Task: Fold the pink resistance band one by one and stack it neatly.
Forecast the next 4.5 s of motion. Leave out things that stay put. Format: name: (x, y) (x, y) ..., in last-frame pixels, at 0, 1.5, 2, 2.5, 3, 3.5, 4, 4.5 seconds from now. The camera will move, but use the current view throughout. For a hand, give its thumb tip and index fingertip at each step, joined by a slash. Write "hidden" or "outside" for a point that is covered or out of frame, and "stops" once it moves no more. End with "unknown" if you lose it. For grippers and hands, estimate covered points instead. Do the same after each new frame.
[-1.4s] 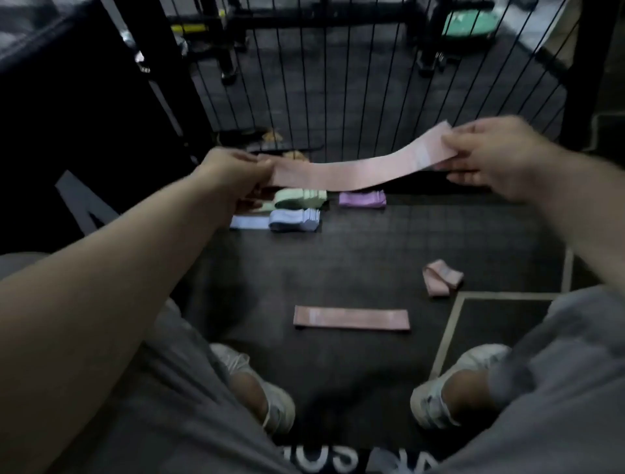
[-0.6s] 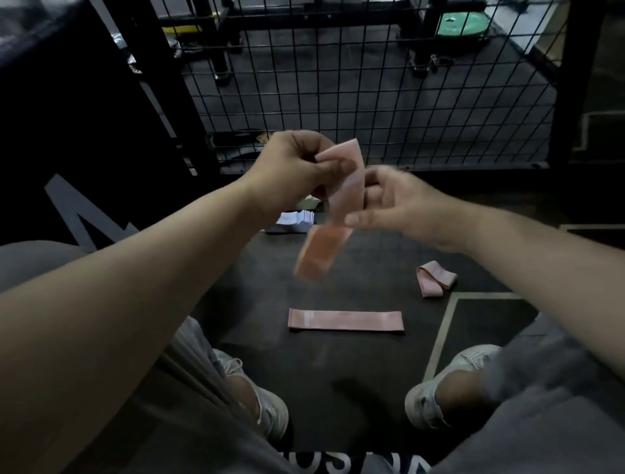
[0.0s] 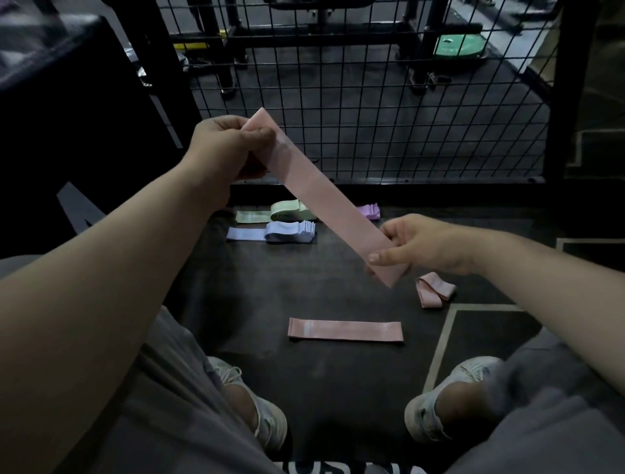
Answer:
pink resistance band: (324, 199) (349, 325) (346, 330) (346, 329) (347, 328) (346, 328) hidden hidden
pink resistance band: (434, 289) (434, 289) (434, 289) (434, 289) (434, 289) (434, 289) (434, 288) (435, 264)
left hand: (272, 134)/(270, 135) (296, 324)/(297, 325) (292, 328)/(289, 326) (294, 322)/(289, 323) (310, 328)/(308, 308) (305, 330)/(310, 315) (320, 326)/(311, 307) (349, 271)/(342, 259)
right hand: (369, 261)/(365, 251) (398, 319)/(401, 324) (396, 328)/(399, 330) (396, 329)/(409, 332) (381, 342)/(376, 311) (391, 337)/(379, 318) (412, 305)/(416, 302) (427, 251)/(434, 252)

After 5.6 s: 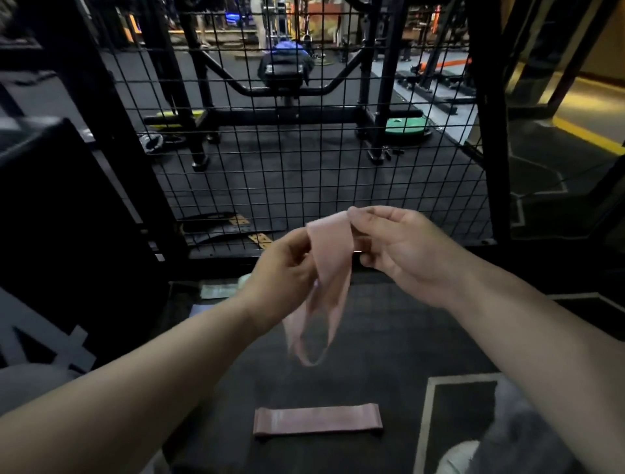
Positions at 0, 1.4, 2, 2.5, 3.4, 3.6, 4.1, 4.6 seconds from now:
pink resistance band: (327, 274) (357, 242) (336, 269) (296, 308) (367, 249) (338, 243) (343, 274) (313, 289)
left hand: (325, 253)/(335, 242) (326, 284)/(333, 289) (313, 269)/(316, 267) (311, 267)/(322, 252) (301, 271)/(310, 271) (283, 240)/(306, 238) (312, 266)/(317, 261) (317, 263)/(309, 248)
right hand: (348, 214)/(341, 226) (395, 183)/(381, 192) (375, 209)/(375, 217) (317, 248)/(316, 270) (433, 169)/(431, 167) (405, 194)/(403, 207) (343, 234)/(333, 244) (336, 260)/(330, 254)

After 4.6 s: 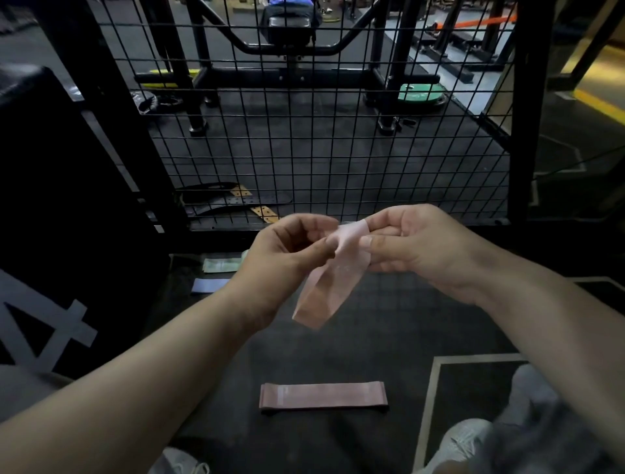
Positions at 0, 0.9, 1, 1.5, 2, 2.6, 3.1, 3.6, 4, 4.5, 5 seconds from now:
pink resistance band: (334, 274) (344, 279) (351, 270) (411, 221) (363, 227) (327, 381) (323, 394) (325, 393) (323, 391) (322, 395) hidden
left hand: (340, 245)/(330, 227) (342, 249)/(342, 258) (344, 250)/(344, 260) (330, 290)/(326, 287) (276, 251)/(269, 253) (269, 368)/(265, 373) (271, 393)/(267, 393) (266, 388)/(262, 393) (270, 383)/(257, 385) (279, 404)/(272, 374) (265, 395)/(264, 397)
right hand: (362, 243)/(354, 235) (345, 234)/(348, 236) (359, 213)/(361, 222) (492, 147)/(482, 151) (454, 183)/(449, 190) (390, 368)/(391, 374) (377, 386)/(380, 391) (377, 391)/(381, 391) (365, 395)/(371, 374) (366, 402)/(360, 372) (366, 392)/(384, 377)

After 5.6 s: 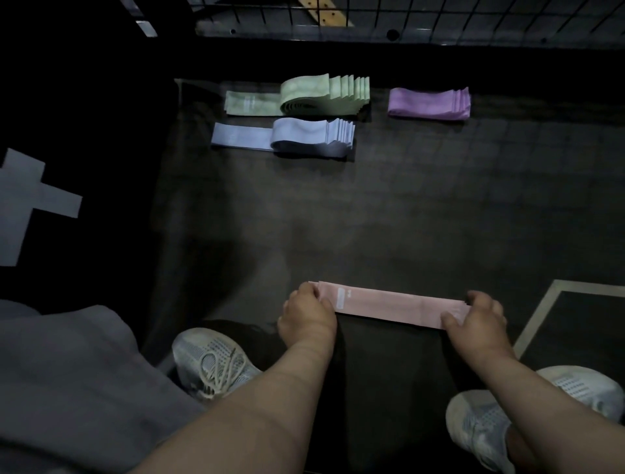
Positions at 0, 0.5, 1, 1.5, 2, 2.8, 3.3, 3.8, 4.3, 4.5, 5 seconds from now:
stack of pink resistance bands: (391, 306) (382, 306) (378, 304) (390, 305) stops
left hand: (319, 292)/(314, 289) (318, 296)/(310, 294) (319, 293)/(312, 288) (306, 295)/(308, 293) (304, 294)/(306, 294) (313, 292)/(312, 292) (314, 288)/(309, 291) (310, 288)/(307, 290) (301, 295)/(306, 296) (311, 291)/(311, 294) (308, 281)/(308, 294)
right hand: (447, 316)/(471, 297) (429, 332)/(431, 284) (408, 320)/(412, 294) (316, 292)/(332, 293) (313, 288)/(334, 290) (327, 292)/(339, 286) (339, 293)/(347, 285) (322, 289)/(327, 277) (311, 295)/(317, 294) (316, 301)/(313, 297) (315, 294)/(316, 278)

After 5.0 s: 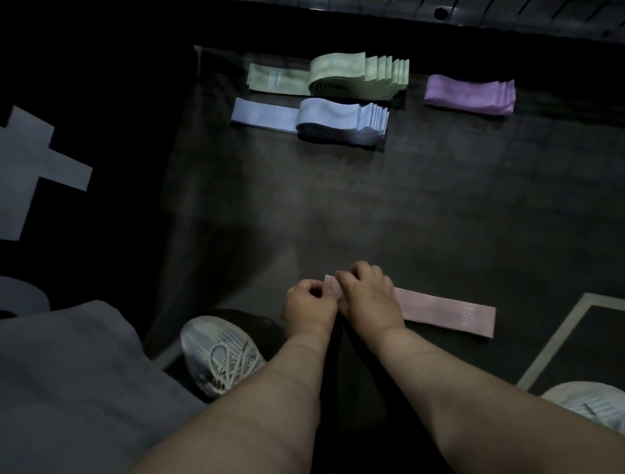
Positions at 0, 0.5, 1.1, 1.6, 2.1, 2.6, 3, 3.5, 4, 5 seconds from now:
stack of pink resistance bands: (411, 307) (416, 305) (407, 307) (403, 306) (404, 302) (411, 302) (434, 301) (442, 338) (455, 374) hidden
left hand: (328, 275)/(327, 289) (329, 279)/(324, 284) (331, 279)/(325, 283) (332, 283)/(326, 283) (327, 282)/(321, 279) (343, 276)/(339, 275) (428, 291)/(424, 290) (464, 323)/(445, 305) (473, 337)/(464, 348) outside
right hand: (334, 289)/(336, 273) (378, 304)/(380, 299) (470, 309)/(498, 310) (467, 322)/(476, 316) (477, 321)/(480, 316) (473, 311)/(478, 311) (436, 286)/(450, 296) (459, 307)/(456, 317) (474, 348)/(466, 351) unknown

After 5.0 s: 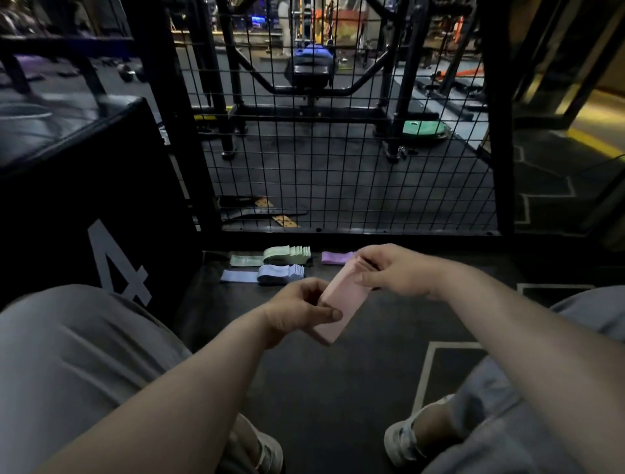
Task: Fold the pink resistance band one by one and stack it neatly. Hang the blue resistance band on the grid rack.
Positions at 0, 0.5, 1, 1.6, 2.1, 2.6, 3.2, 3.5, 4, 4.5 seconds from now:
stack of pink resistance bands: (342, 300) (341, 283) (342, 282) (344, 281) (345, 280) (345, 281) (343, 279) (333, 273) (339, 274) (339, 274)
left hand: (338, 320)/(337, 300) (322, 292)/(318, 291) (329, 284)/(328, 285) (330, 270)/(327, 275) (334, 273)/(322, 274) (328, 273)/(325, 272) (329, 272)/(321, 271) (314, 269)/(312, 268) (230, 277)/(214, 278) (257, 264)/(254, 265)
right hand: (354, 280)/(351, 276) (364, 277)/(363, 283) (359, 276)/(361, 281) (356, 276)/(361, 282) (354, 274)/(367, 276) (358, 277)/(367, 280) (352, 277)/(371, 277) (333, 270)/(345, 260) (287, 273)/(303, 273) (292, 274)/(298, 275)

